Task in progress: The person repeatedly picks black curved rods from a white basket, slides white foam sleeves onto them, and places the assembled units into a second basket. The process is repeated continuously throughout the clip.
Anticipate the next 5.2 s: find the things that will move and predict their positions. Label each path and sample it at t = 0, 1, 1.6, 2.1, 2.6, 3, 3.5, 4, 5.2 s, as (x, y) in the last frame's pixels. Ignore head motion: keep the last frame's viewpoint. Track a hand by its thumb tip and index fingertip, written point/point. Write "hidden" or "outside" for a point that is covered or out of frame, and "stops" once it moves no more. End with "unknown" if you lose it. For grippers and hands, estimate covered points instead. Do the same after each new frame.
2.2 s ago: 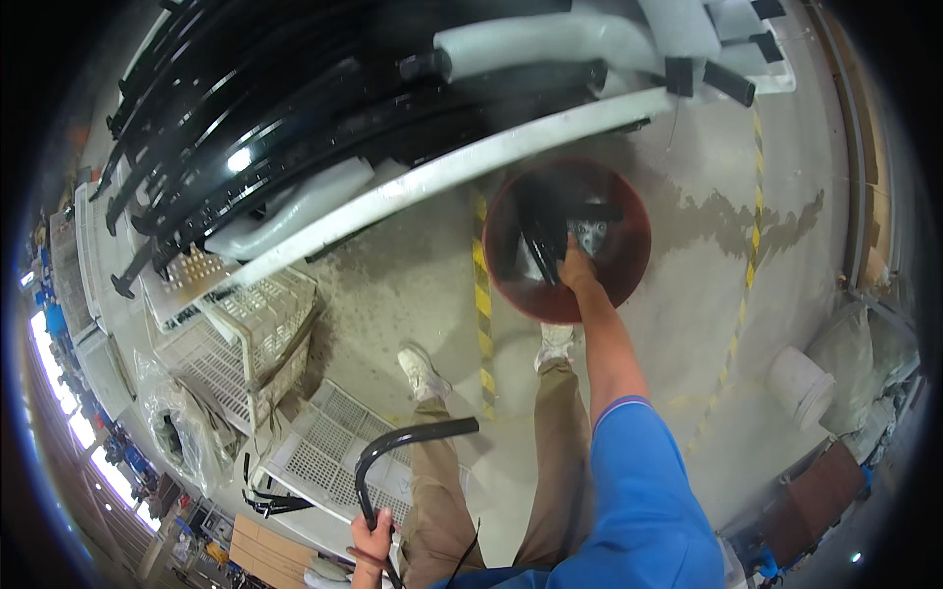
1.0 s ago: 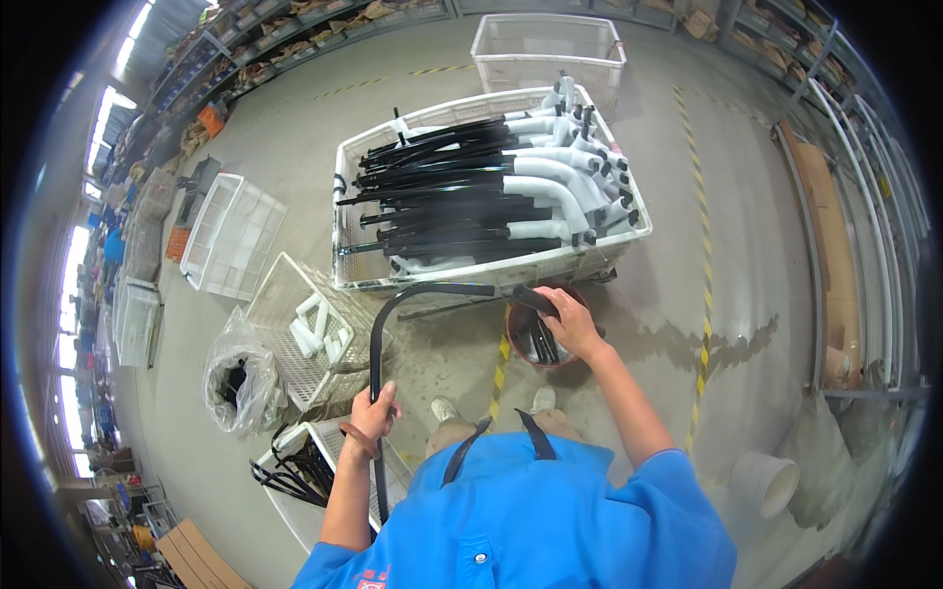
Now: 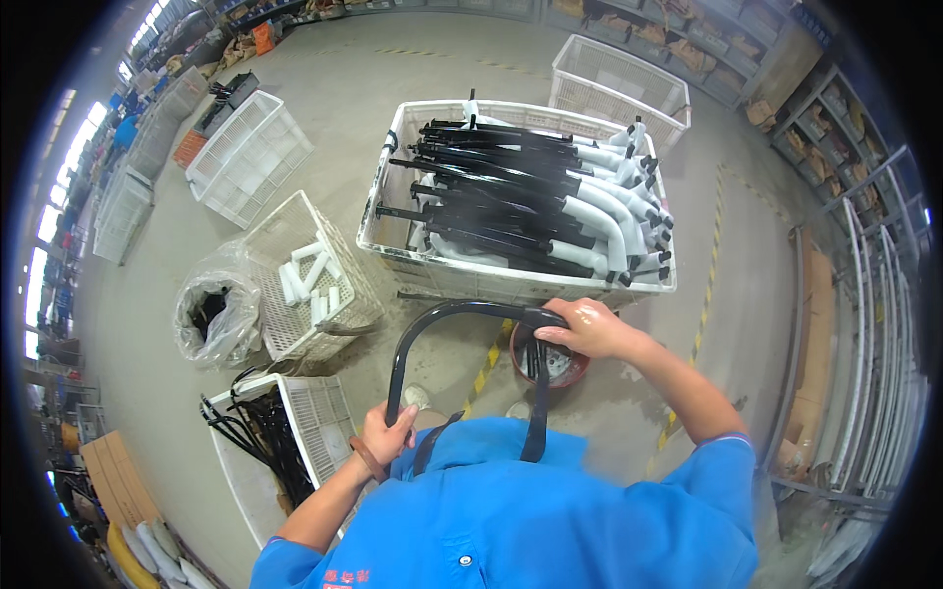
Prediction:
black curved metal rod: (395, 395) (280, 374) (248, 370) (288, 358) (246, 347) (204, 364) (193, 352) (215, 378) (247, 404)
black foam grip tube: (557, 320) (299, 266) (254, 259) (272, 266) (241, 259) (190, 272) (193, 265) (210, 298) (249, 384)
left hand: (417, 407)/(409, 423) (290, 374)/(293, 393) (257, 369)/(264, 384) (312, 345)/(291, 364) (250, 349)/(257, 346) (201, 346)/(215, 353) (196, 321)/(203, 331) (220, 342)/(224, 350) (251, 394)/(257, 401)
right hand: (538, 333)/(551, 315) (292, 284)/(293, 266) (268, 265)/(252, 246) (274, 262)/(266, 266) (272, 236)/(232, 240) (172, 262)/(183, 265) (198, 303)/(194, 303) (215, 313)/(205, 318) (301, 302)/(285, 297)

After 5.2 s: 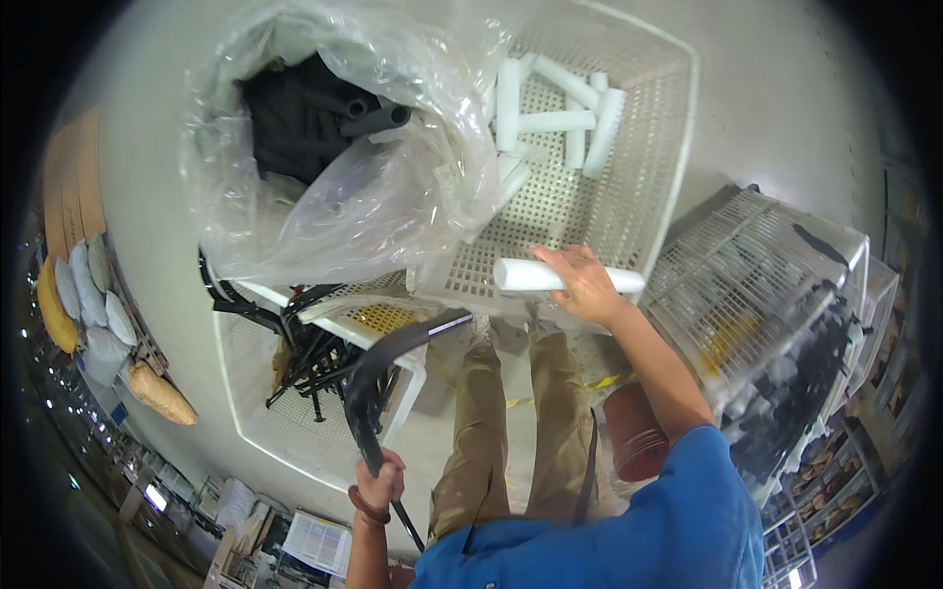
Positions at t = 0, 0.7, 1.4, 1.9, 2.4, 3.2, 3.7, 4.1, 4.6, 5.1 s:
black curved metal rod: (387, 489) outside outside outside outside (779, 376) hidden hidden hidden hidden
black foam grip tube: (362, 380) (508, 534) outside hidden hidden hidden hidden hidden hidden hidden
white foam sleeve: (567, 277) (663, 572) outside outside (748, 576) (778, 480) hidden hidden hidden hidden
black curved metal rod: hidden hidden hidden hidden hidden hidden hidden hidden (279, 411) (431, 560)
left hand: (392, 462)/(398, 467) (500, 585)/outside outside outside (666, 587)/(666, 580) (486, 505)/(481, 498) (446, 473)/(442, 461) (436, 516)/(443, 515) (399, 510)/(398, 504) (439, 554)/(441, 534)
right hand: (557, 288)/(539, 250) (597, 543)/(584, 542) outside/(715, 587) outside (691, 576)/(696, 578) (777, 460)/(790, 451) (601, 454)/(590, 444) (316, 349)/(304, 343) (318, 390)/(313, 377) outside/(511, 582)

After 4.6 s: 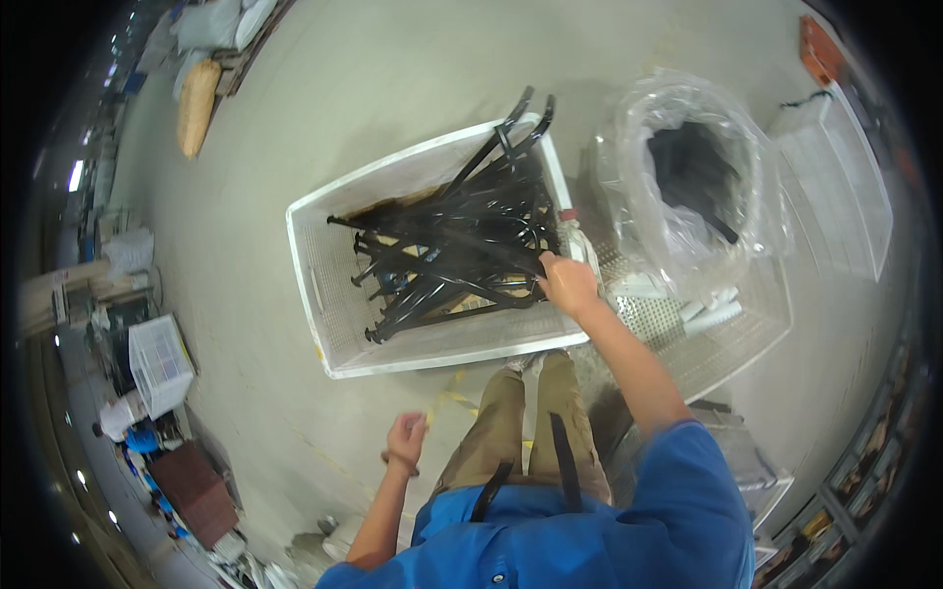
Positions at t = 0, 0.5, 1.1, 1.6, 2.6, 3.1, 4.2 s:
black curved metal rod: (464, 250) (582, 466) (531, 479) (532, 465) outside outside outside
left hand: (422, 420)/(419, 415) (564, 470)/(591, 451) (515, 491)/(502, 487) (518, 475)/(511, 472) outside outside outside
right hand: (538, 279)/(550, 270) (618, 522)/(628, 509) (536, 539)/(542, 538) (532, 475)/(541, 478) outside outside outside

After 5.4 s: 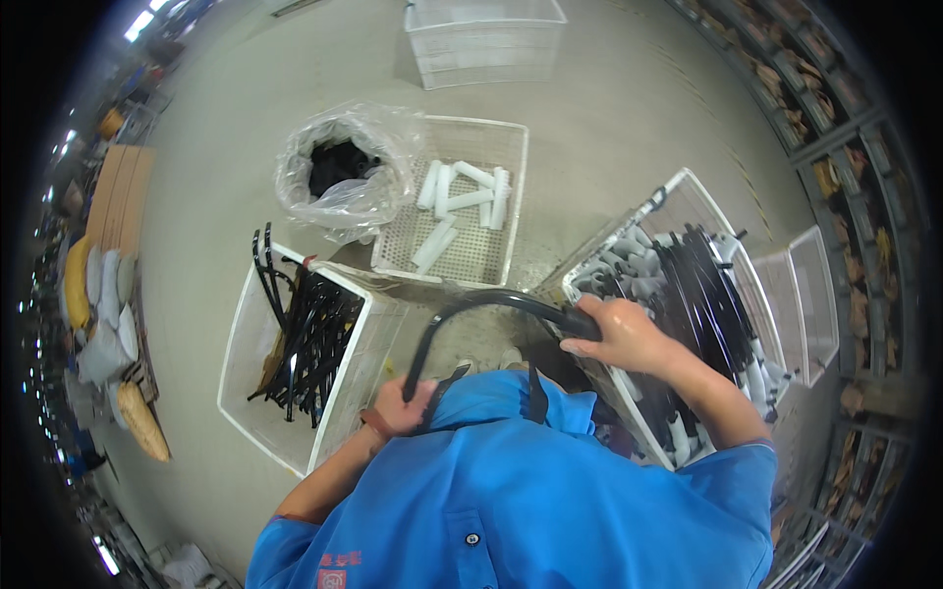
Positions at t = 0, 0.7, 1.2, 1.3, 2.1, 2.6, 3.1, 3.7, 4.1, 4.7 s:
black curved metal rod: (414, 375) (441, 387) (424, 355) (410, 349) (357, 328) (368, 293) (334, 320) (346, 343) (345, 332) (308, 304)
black foam grip tube: (589, 324) (473, 315) (515, 244) (502, 238) (388, 249) (385, 269) (382, 198) (359, 304) (355, 311) (329, 226)
white foam sleeve: hidden hidden hidden hidden hidden hidden hidden hidden (483, 283) (467, 202)
left hand: (431, 380)/(422, 399) (465, 396)/(455, 422) (439, 379)/(430, 384) (432, 371)/(419, 373) (373, 334)/(365, 330) (397, 288)/(395, 284) (369, 277)/(355, 288) (346, 322)/(360, 340) (343, 317)/(357, 339) (313, 263)/(327, 281)
right hand: (566, 342)/(578, 314) (463, 321)/(463, 311) (550, 273)/(537, 235) (542, 270)/(528, 242) (389, 239)/(394, 235) (406, 281)/(407, 276) (370, 264)/(349, 250) (442, 272)/(440, 270) (456, 284)/(452, 279) (473, 213)/(462, 190)

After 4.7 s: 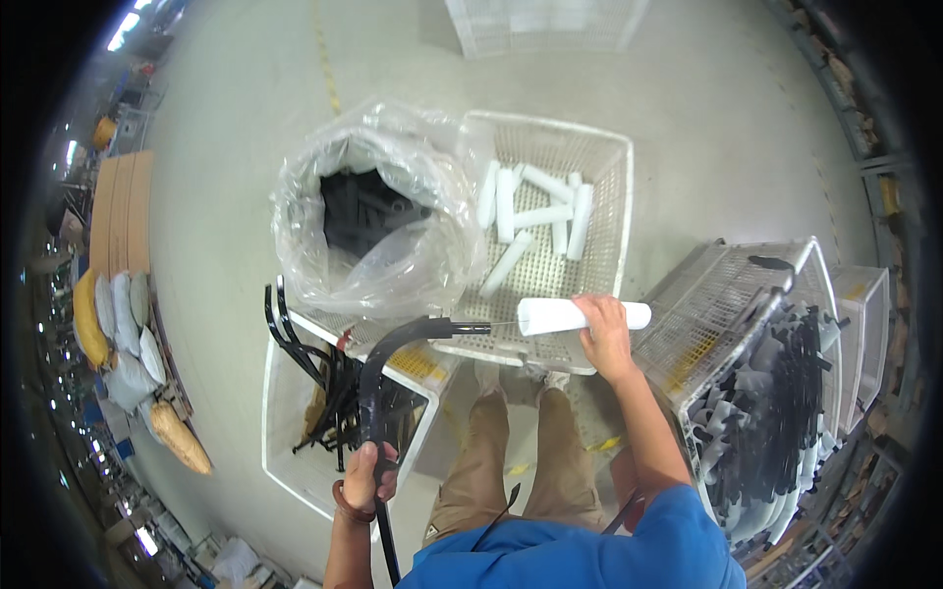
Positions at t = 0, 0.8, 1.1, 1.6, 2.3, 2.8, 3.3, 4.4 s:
black curved metal rod: (380, 508) (441, 518) (511, 559) outside outside (803, 575) (836, 439) hidden
black foam grip tube: (373, 364) (621, 429) (658, 510) (651, 581) hidden hidden hidden hidden
white foam sleeve: (582, 315) (707, 536) (695, 548) (747, 586) (700, 571) (808, 537) (810, 488) hidden
left hand: (367, 441)/(392, 456) (510, 491)/(503, 502) (563, 546)/(543, 554) outside outside (722, 519)/(742, 489) (442, 494)/(441, 493) (470, 578)/(476, 577)
right hand: (588, 327)/(577, 300) (696, 516)/(728, 504) (677, 550)/(716, 526) (733, 587)/(762, 579) (657, 580)/(661, 579) (790, 514)/(800, 509) (805, 486)/(815, 470) (343, 387)/(343, 383)

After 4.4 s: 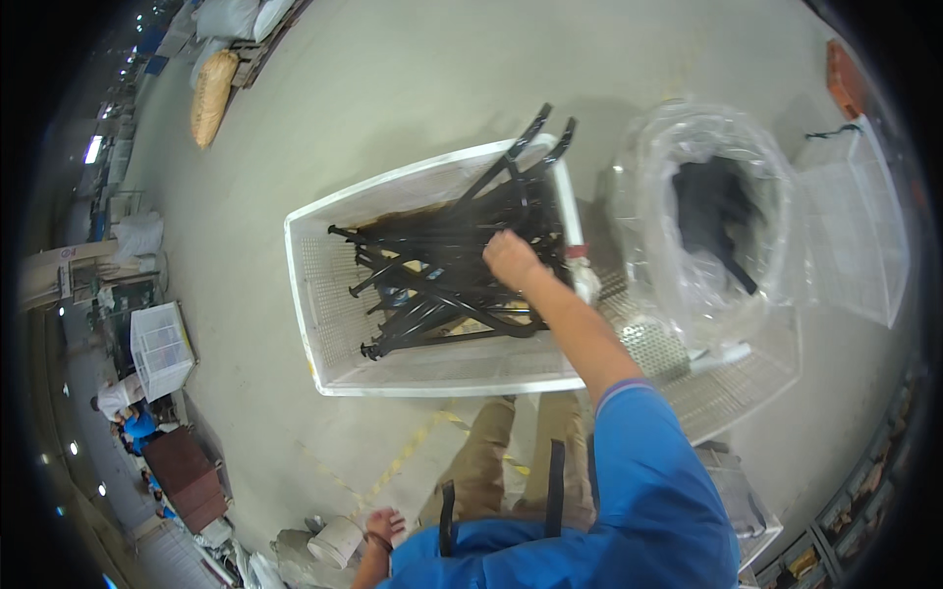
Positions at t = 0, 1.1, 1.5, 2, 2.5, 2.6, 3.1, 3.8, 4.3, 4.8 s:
black curved metal rod: (442, 243) (532, 556) (522, 519) (500, 489) (541, 559) (546, 578) outside outside outside outside
black foam grip tube: hidden hidden hidden hidden (521, 563) (514, 583) outside outside outside outside
left hand: (386, 508)/(391, 510) (499, 549)/(510, 535) (496, 527)/(504, 520) (484, 498)/(489, 488) (522, 564)/(528, 558) (530, 581)/(534, 577) outside outside outside outside
right hand: (501, 264)/(503, 259) (563, 585)/(584, 579) (501, 569)/(509, 570) (531, 505)/(536, 507) (521, 563)/(527, 562) (515, 583)/(522, 582) outside outside outside outside

